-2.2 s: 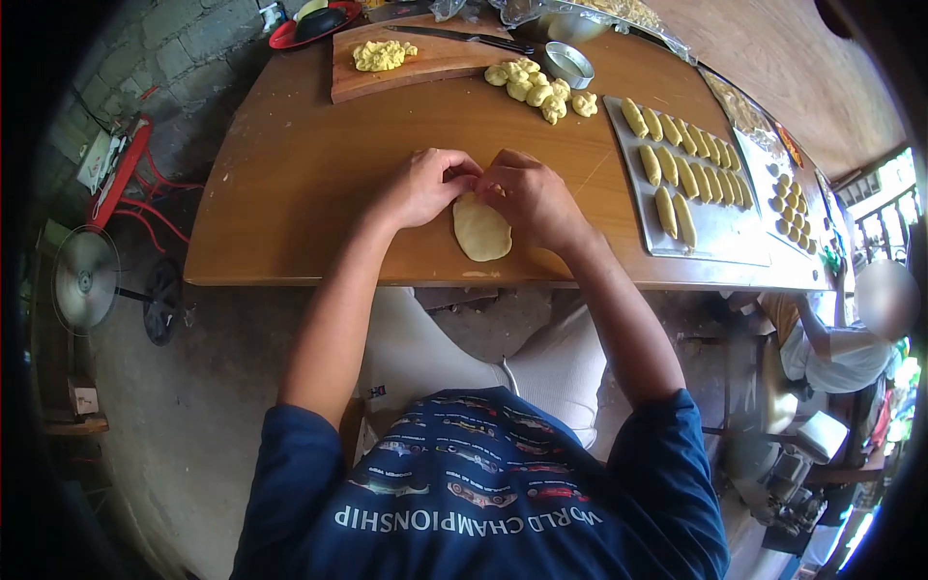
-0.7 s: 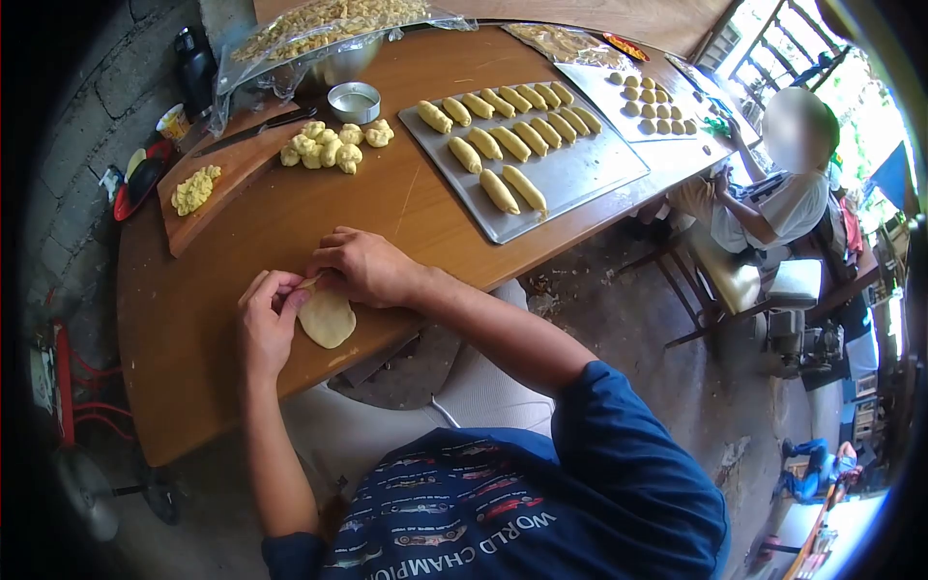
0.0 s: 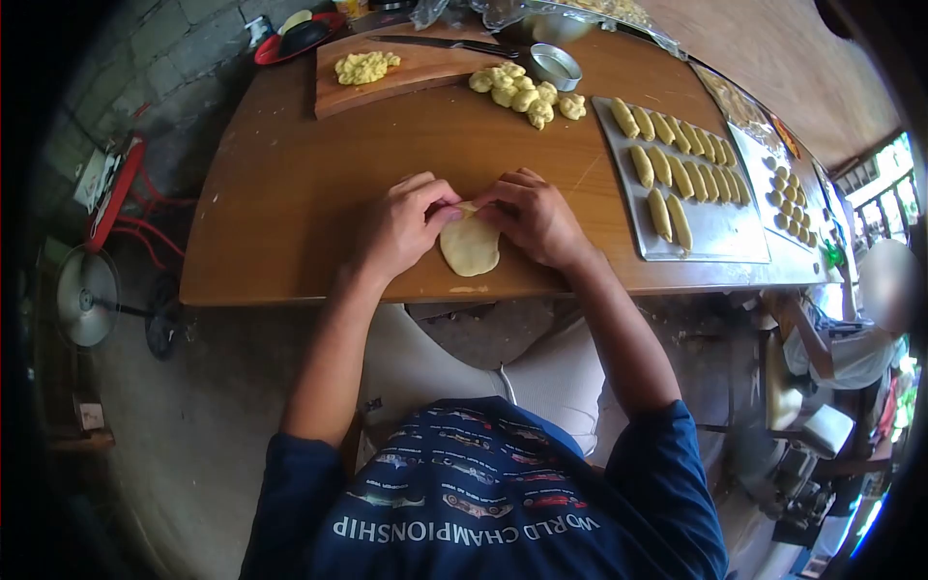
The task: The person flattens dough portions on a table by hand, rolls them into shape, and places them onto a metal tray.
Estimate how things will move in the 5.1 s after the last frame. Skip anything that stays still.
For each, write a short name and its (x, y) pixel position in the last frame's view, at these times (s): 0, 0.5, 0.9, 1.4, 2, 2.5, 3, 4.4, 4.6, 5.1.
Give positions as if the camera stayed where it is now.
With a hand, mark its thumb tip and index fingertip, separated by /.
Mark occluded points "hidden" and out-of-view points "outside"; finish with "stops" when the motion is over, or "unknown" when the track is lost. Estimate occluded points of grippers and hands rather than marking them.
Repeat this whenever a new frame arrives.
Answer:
left hand: (456, 209)/(450, 201) (464, 205)/(455, 202) (463, 217)/(458, 203) (459, 217)/(454, 204) (454, 229)/(460, 204) (451, 224)/(447, 204) (455, 225)/(444, 216) (450, 234)/(453, 218) stops
right hand: (486, 215)/(482, 203) (482, 210)/(483, 203) (479, 219)/(481, 203) (481, 219)/(480, 203) (494, 231)/(483, 209) (502, 217)/(495, 202) (489, 221)/(494, 211) (494, 239)/(487, 218) stops

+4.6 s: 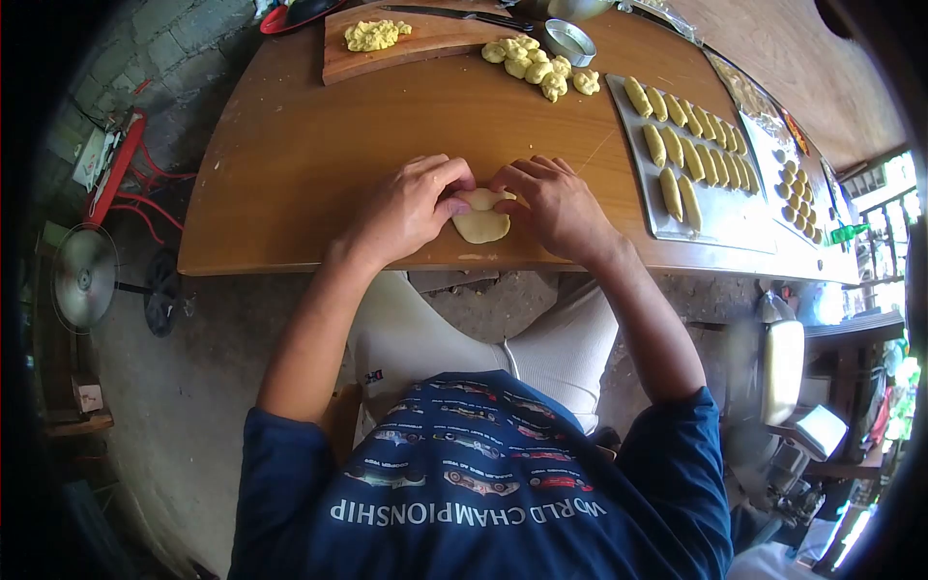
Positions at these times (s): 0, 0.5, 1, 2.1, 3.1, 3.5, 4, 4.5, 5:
left hand: (463, 202)/(463, 188) (463, 204)/(464, 188) (461, 210)/(466, 192) (469, 218)/(462, 197) (474, 238)/(463, 190) (466, 240)/(470, 183) (455, 273)/(468, 213) (439, 276)/(449, 231) (389, 264)/(396, 226)
right hand: (501, 208)/(500, 188) (499, 204)/(497, 190) (503, 215)/(498, 196) (495, 221)/(493, 195) (493, 235)/(489, 188) (489, 250)/(485, 190) (494, 286)/(488, 220) (432, 165)/(447, 150) (414, 236)/(442, 180)

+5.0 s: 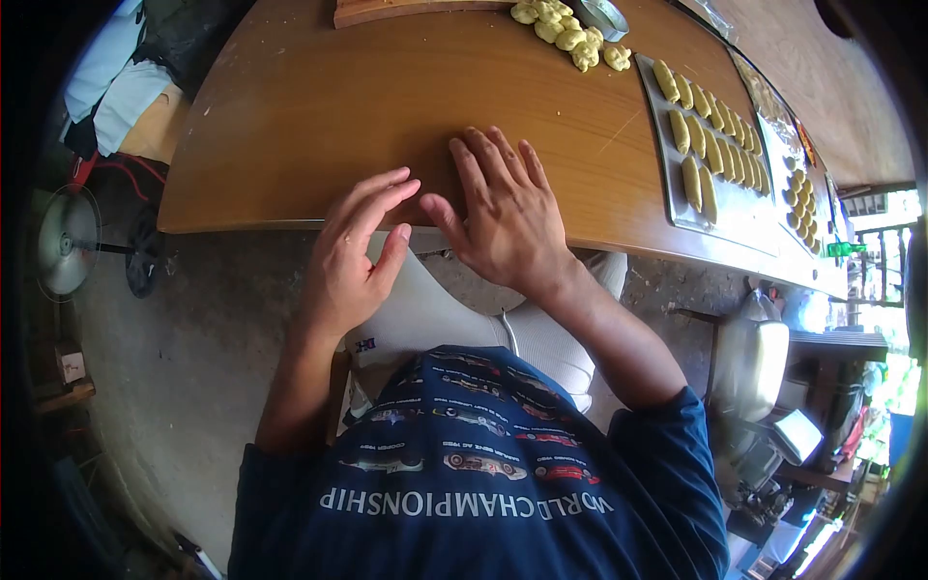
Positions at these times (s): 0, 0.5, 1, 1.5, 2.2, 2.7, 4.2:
pale yellow dough portion: hidden hidden hidden (510, 77) (510, 77) (510, 77) (531, 116)
left hand: (401, 225)/(414, 183) (389, 211)/(394, 166) (406, 200)/(404, 153) (406, 186)/(401, 143) (411, 185)/(405, 146) (415, 170)/(412, 130) (538, 130)/(544, 106)
right hand: (432, 196)/(466, 136) (445, 75)/(481, 52) (437, 72)/(463, 40) (447, 23)/(464, 2) (447, 23)/(480, 18) (567, 112)/(567, 97) (668, 121)/(646, 116)

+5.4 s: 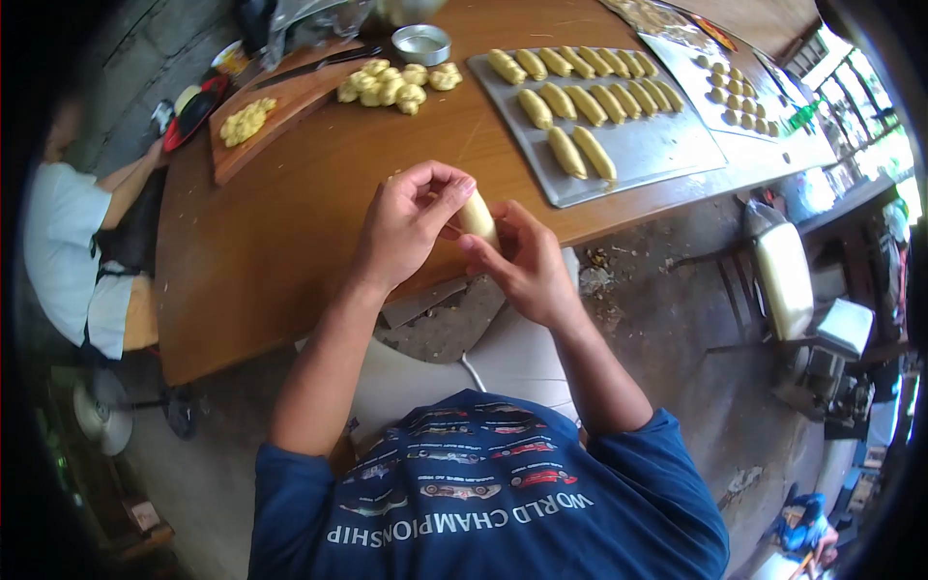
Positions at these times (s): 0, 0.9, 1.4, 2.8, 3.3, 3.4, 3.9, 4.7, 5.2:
pale yellow dough portion: (476, 217) (618, 150) stops
pale yellow dough portion: (410, 99) (410, 99) (410, 99) (410, 99) (405, 96) (406, 101) (364, 162) (365, 245) (370, 245)
left hand: (465, 180)/(471, 186) (389, 207)/(397, 199) (391, 210)/(400, 204) (355, 249)/(355, 232) (342, 138)/(344, 120) (340, 137)/(342, 122) (360, 161)/(356, 157) (354, 241)/(346, 234) (358, 244)/(350, 211)
right hand: (462, 239)/(472, 228) (614, 151)/(628, 147) (617, 158)/(628, 147) (612, 154)/(597, 121) (399, 106)/(414, 87) (398, 111)/(412, 92) (370, 159)/(365, 144) (373, 237)/(370, 223) (371, 236)/(370, 203)

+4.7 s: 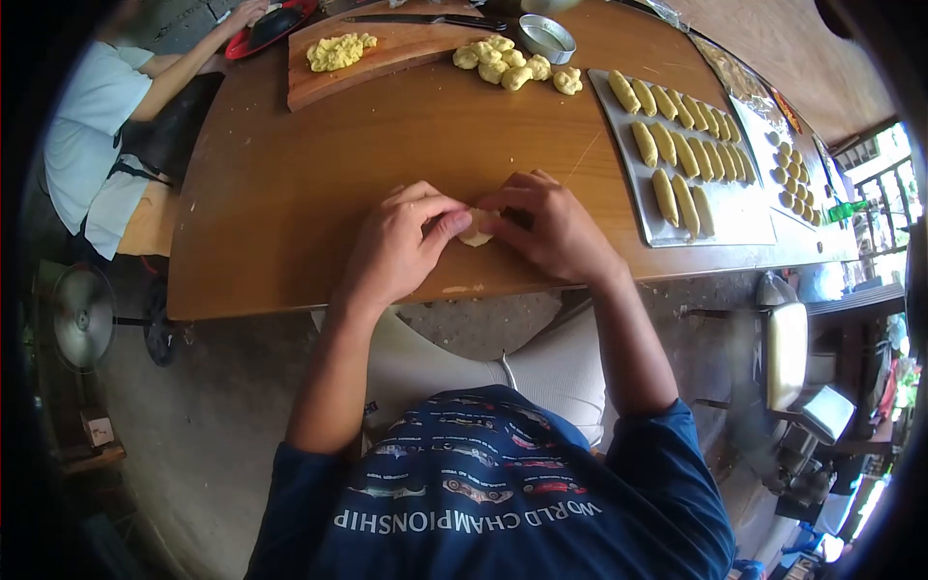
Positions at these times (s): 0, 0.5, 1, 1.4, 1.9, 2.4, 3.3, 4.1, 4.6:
pale yellow dough portion: (474, 228) (474, 229) (474, 231) (474, 233) (473, 235) (474, 235) (473, 225) (470, 225) (491, 264)
left hand: (465, 220)/(454, 209) (461, 223)/(461, 185) (463, 228)/(465, 177) (467, 242)/(467, 176) (462, 248)/(468, 173) (464, 231)/(472, 164) (462, 208)/(470, 156) (460, 196)/(465, 155) (478, 249)/(473, 188)
right hand: (488, 223)/(485, 206) (481, 220)/(486, 185) (480, 230)/(481, 183) (476, 240)/(478, 183) (475, 248)/(475, 186) (481, 230)/(484, 177) (479, 215)/(481, 167) (479, 203)/(481, 166) (483, 245)/(488, 186)

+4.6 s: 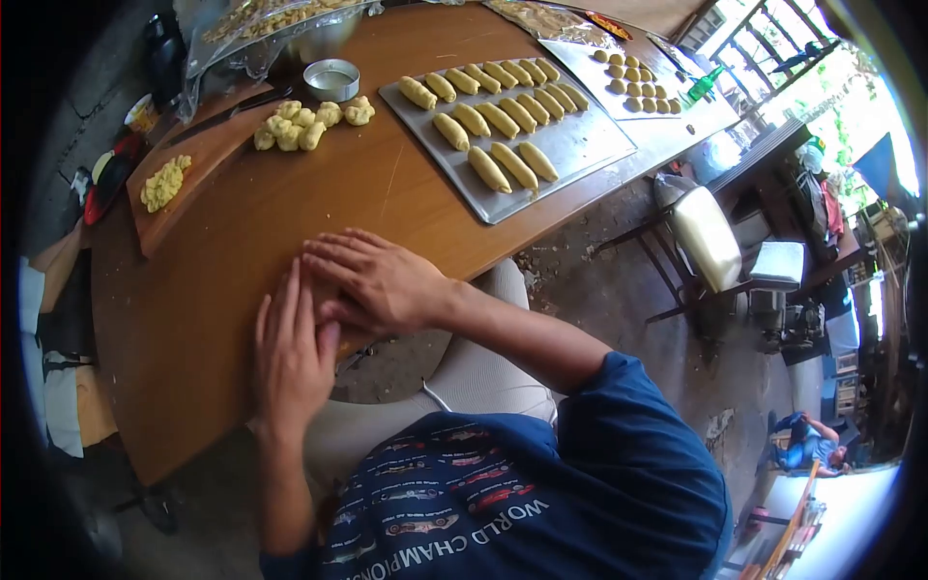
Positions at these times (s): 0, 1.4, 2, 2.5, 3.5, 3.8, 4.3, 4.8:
pale yellow dough portion: (342, 322) (313, 297) (313, 299) (319, 297) (324, 301) (317, 298) stops
left hand: (324, 315)/(296, 264) (341, 362)/(303, 296) (331, 376)/(296, 296) (338, 368)/(325, 283) (348, 363)/(336, 271) (325, 320)/(287, 261) (311, 302)/(280, 259) (297, 298)/(279, 261)
right hand: (325, 309)/(308, 255) (355, 325)/(314, 292) (359, 334)/(319, 305) (262, 160)/(269, 156) (259, 165)/(267, 166) (289, 229)/(291, 210) (323, 297)/(304, 239) (321, 292)/(306, 237)

